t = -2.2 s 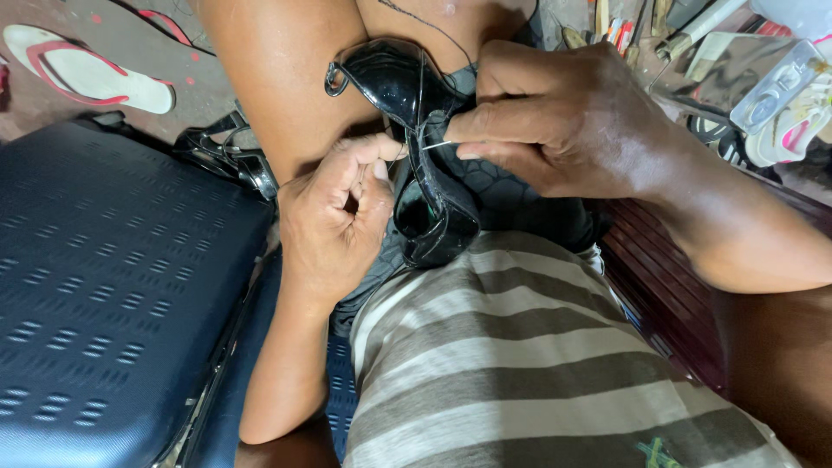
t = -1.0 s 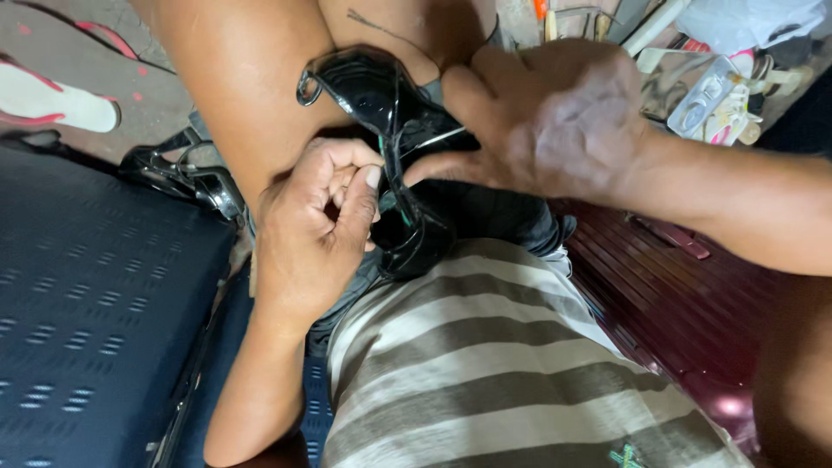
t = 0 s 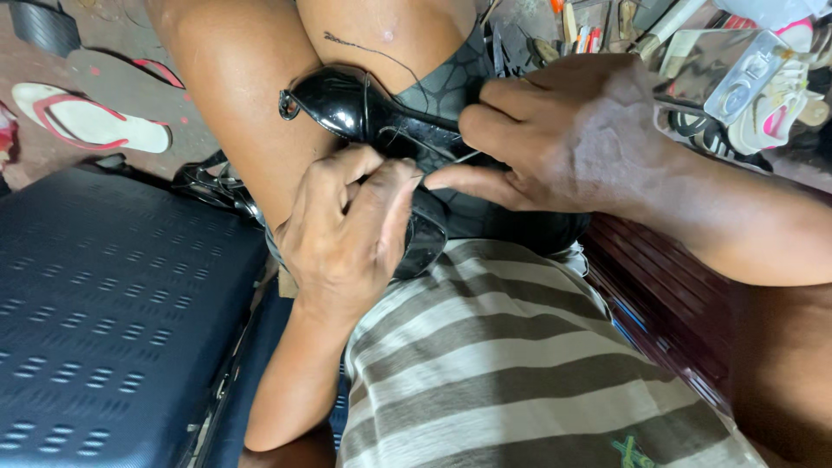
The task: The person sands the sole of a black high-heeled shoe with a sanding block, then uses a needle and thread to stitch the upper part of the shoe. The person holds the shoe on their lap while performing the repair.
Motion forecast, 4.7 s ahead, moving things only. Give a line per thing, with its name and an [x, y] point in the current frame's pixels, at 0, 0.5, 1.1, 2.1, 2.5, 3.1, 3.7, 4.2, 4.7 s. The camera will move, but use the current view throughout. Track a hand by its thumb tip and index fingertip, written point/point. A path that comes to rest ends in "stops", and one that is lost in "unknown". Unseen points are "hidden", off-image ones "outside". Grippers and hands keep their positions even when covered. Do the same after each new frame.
black high-heeled shoe: [385, 159] [380, 164] [378, 170] [385, 169] [377, 175] [391, 172] [384, 174] [379, 176] [389, 184]
wooden-handled stitching awl: [481, 153] [436, 84] [428, 114] [480, 184] [390, 180] [546, 133] [471, 163] [442, 162] [484, 167]
black thread: [368, 104] [360, 110] [360, 121] [381, 86] [368, 109] [374, 108] [369, 122] [362, 167] [370, 179]
left hand: [412, 176]/[402, 163] [369, 187]/[357, 195] [322, 215]/[304, 201] [396, 192]/[365, 135] [417, 194]/[339, 120] [419, 206]/[303, 110] [326, 198]/[321, 147] [301, 188]/[302, 195] [362, 188]/[355, 177]
right hand: [439, 183]/[513, 141] [432, 98]/[414, 84] [414, 109]/[423, 105] [436, 214]/[432, 197] [392, 171]/[401, 153] [552, 104]/[540, 64] [440, 177]/[415, 119] [392, 217]/[374, 119] [422, 193]/[426, 119]

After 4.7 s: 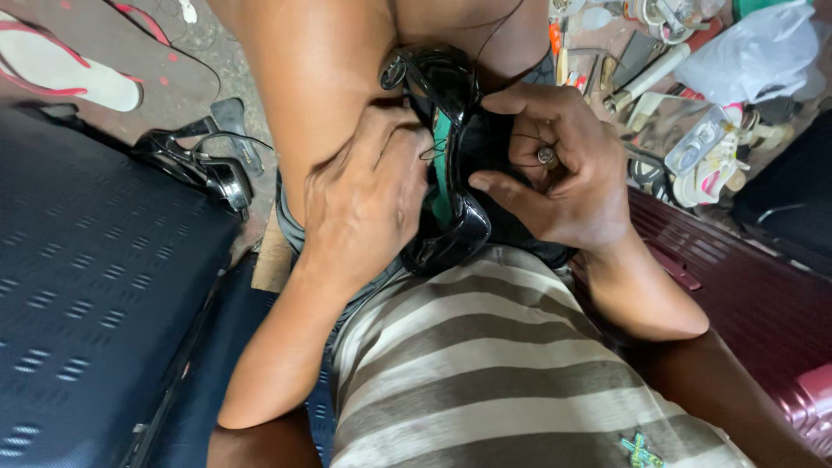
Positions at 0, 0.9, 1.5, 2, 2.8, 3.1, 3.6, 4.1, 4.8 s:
black high-heeled shoe: [450, 159] [451, 143] [458, 143] [458, 143] [457, 144] [454, 146] [454, 146] [416, 151] [430, 158]
wooden-handled stitching awl: [547, 156] [529, 150] [487, 77] [647, 76] [564, 113] [587, 92] [594, 112] [599, 129] [491, 174]
black thread: [433, 149] [389, 150] [405, 119] [401, 138] [410, 145] [411, 151] [362, 154] [322, 127] [322, 127]
left hand: [420, 158]/[421, 144] [331, 134]/[305, 141] [405, 142]/[383, 176] [381, 151]/[378, 142] [428, 167]/[324, 177] [393, 149]/[325, 182] [320, 134]/[268, 93] [427, 195]/[399, 156] [441, 194]/[406, 144]
right hand: [473, 175]/[504, 98] [479, 189]/[503, 70] [502, 102]/[514, 65] [616, 87]/[604, 101] [521, 143]/[547, 149] [539, 95]/[569, 125] [714, 29]/[661, 50] [607, 126]/[596, 120] [511, 173]/[499, 168]

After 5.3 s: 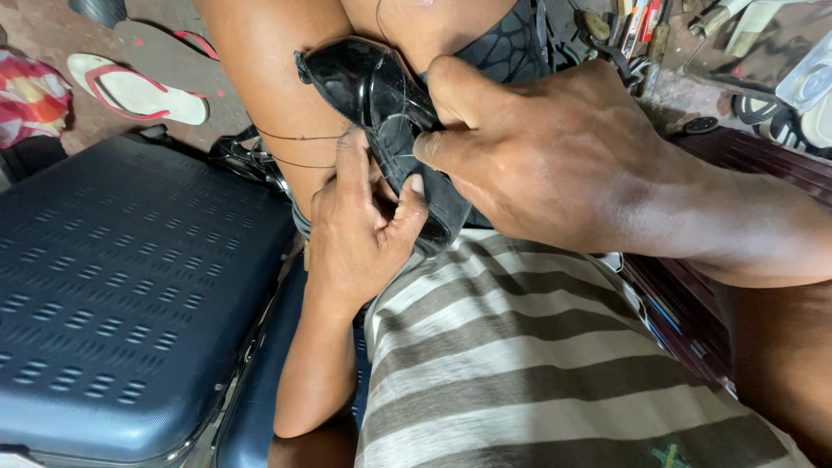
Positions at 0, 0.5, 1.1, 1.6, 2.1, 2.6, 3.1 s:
wooden-handled stitching awl: [419, 156] [420, 155] [427, 153] [416, 156] [403, 158] [414, 159] [439, 149]
black thread: [316, 138] [316, 138] [316, 138] [316, 138] [316, 138] [285, 140] [303, 140]
left hand: [418, 182]/[368, 127] [420, 181]/[368, 123] [410, 206]/[379, 128] [410, 206]/[369, 104] [400, 202]/[358, 119] [373, 199]/[336, 158] [364, 168]/[340, 154]
right hand: [448, 168]/[434, 146] [448, 163]/[431, 147] [458, 166]/[441, 140] [463, 137]/[432, 115] [445, 176]/[422, 152] [431, 156]/[412, 148] [456, 157]/[441, 139]

